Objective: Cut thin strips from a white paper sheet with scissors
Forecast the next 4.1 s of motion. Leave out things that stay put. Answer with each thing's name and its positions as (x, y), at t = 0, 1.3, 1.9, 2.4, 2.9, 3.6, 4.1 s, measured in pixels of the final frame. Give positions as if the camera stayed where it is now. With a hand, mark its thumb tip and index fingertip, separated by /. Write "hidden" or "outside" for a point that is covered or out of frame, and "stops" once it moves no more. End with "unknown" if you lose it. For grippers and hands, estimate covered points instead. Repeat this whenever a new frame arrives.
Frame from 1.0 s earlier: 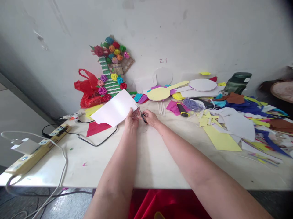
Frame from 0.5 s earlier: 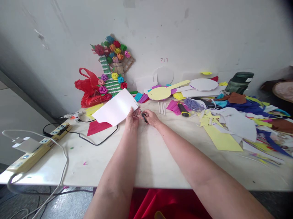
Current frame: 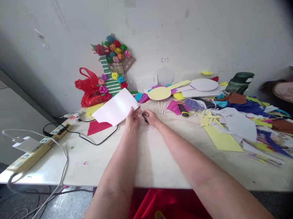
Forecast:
right hand: (140, 116)/(141, 115) (139, 116)/(141, 115) (138, 117)/(141, 116) (139, 115)/(142, 114) (139, 115)/(142, 111) (139, 115)/(143, 108) unknown

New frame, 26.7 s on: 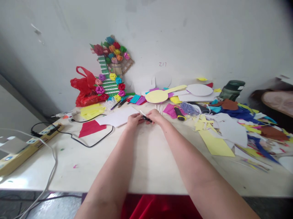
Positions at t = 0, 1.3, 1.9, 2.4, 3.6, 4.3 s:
left hand: (143, 115)/(142, 114) (139, 110)/(139, 114) (137, 110)/(137, 113) (139, 110)/(139, 115) (135, 110)/(135, 111) (132, 110)/(134, 110)
right hand: (144, 117)/(144, 118) (142, 115)/(142, 114) (141, 113)/(143, 116) (140, 112)/(142, 116) (139, 114)/(139, 118) (138, 115)/(138, 119)

